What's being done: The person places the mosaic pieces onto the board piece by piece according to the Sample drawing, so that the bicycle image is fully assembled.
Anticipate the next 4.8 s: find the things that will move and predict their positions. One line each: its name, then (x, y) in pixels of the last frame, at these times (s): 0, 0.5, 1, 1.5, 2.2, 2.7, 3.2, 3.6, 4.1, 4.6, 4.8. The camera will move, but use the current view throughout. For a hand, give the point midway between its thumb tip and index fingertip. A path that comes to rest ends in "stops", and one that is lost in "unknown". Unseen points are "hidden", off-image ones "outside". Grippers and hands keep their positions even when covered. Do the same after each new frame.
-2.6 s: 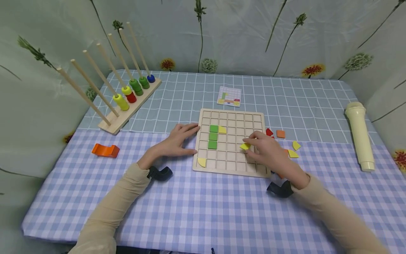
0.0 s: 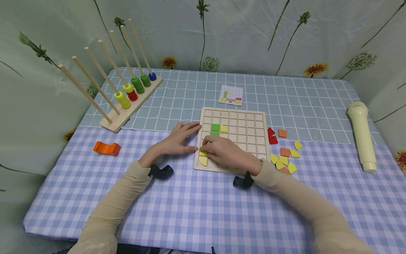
yellow quarter-circle mosaic piece: (298, 145) (298, 145) (298, 145) (298, 146) (298, 146) (295, 148) (291, 144) (276, 146) (250, 150) (230, 152) (225, 154)
right hand: (200, 153) (207, 151) (240, 152) (276, 148) (297, 145) (296, 150) (293, 147) (276, 149) (250, 153) (229, 154) (224, 155)

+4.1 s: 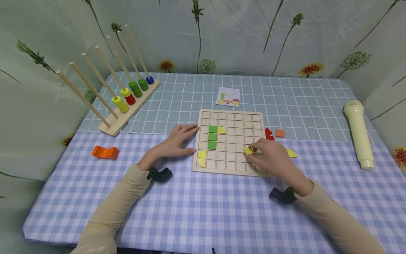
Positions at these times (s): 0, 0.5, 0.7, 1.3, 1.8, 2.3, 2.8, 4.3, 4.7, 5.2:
yellow quarter-circle mosaic piece: (248, 150) (228, 153) (223, 155) (214, 154) stops
yellow quarter-circle mosaic piece: (272, 158) (272, 158) (272, 158) (272, 158) (272, 158) (272, 158) hidden (272, 158) (271, 157) (252, 160)
right hand: (248, 153) (227, 156) (222, 157) (213, 157) (210, 156) (218, 155) (243, 155) (272, 160) (271, 159) (252, 161)

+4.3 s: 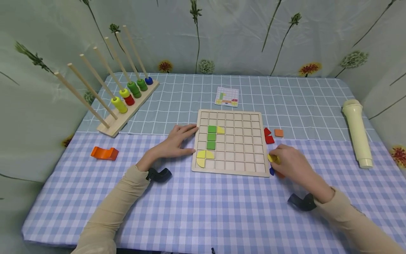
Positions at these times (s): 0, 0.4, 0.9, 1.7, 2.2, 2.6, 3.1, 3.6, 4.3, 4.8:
yellow quarter-circle mosaic piece: (271, 158) (270, 156) (251, 160) (220, 164) (210, 166) stops
right hand: (271, 160) (270, 158) (250, 160) (217, 164) (207, 167) (207, 170) (208, 166) (213, 164) (257, 153) (278, 140)

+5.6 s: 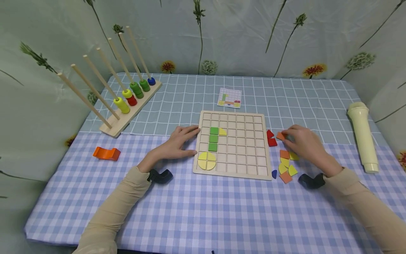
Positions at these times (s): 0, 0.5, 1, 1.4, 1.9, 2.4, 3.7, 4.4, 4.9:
orange square mosaic piece: (281, 136) (277, 138) (257, 150) (240, 157) (227, 159) (221, 157) stops
right hand: (283, 137) (279, 139) (258, 151) (240, 158) (226, 159) (221, 158) (280, 155) (287, 155) (284, 153)

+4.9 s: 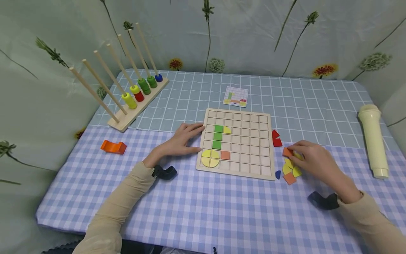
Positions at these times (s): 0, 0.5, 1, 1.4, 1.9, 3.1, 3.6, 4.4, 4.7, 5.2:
orange square mosaic piece: (287, 152) (271, 154) (250, 157) (242, 157) (236, 157) stops
right hand: (289, 154) (271, 157) (250, 158) (241, 158) (235, 157) (265, 163) (281, 173) (287, 183) (289, 185) (284, 182)

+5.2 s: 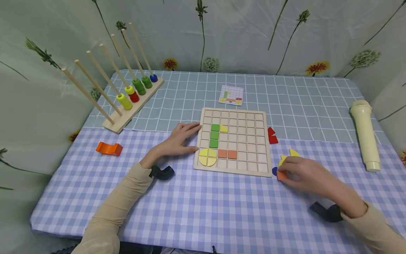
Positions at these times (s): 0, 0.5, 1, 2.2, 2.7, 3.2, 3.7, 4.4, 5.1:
orange square mosaic piece: (282, 175) (264, 166) (249, 157) (242, 156) stops
right hand: (280, 178) (263, 168) (247, 158) (257, 160) (268, 165) (269, 167) (273, 174) (275, 172) (277, 170)

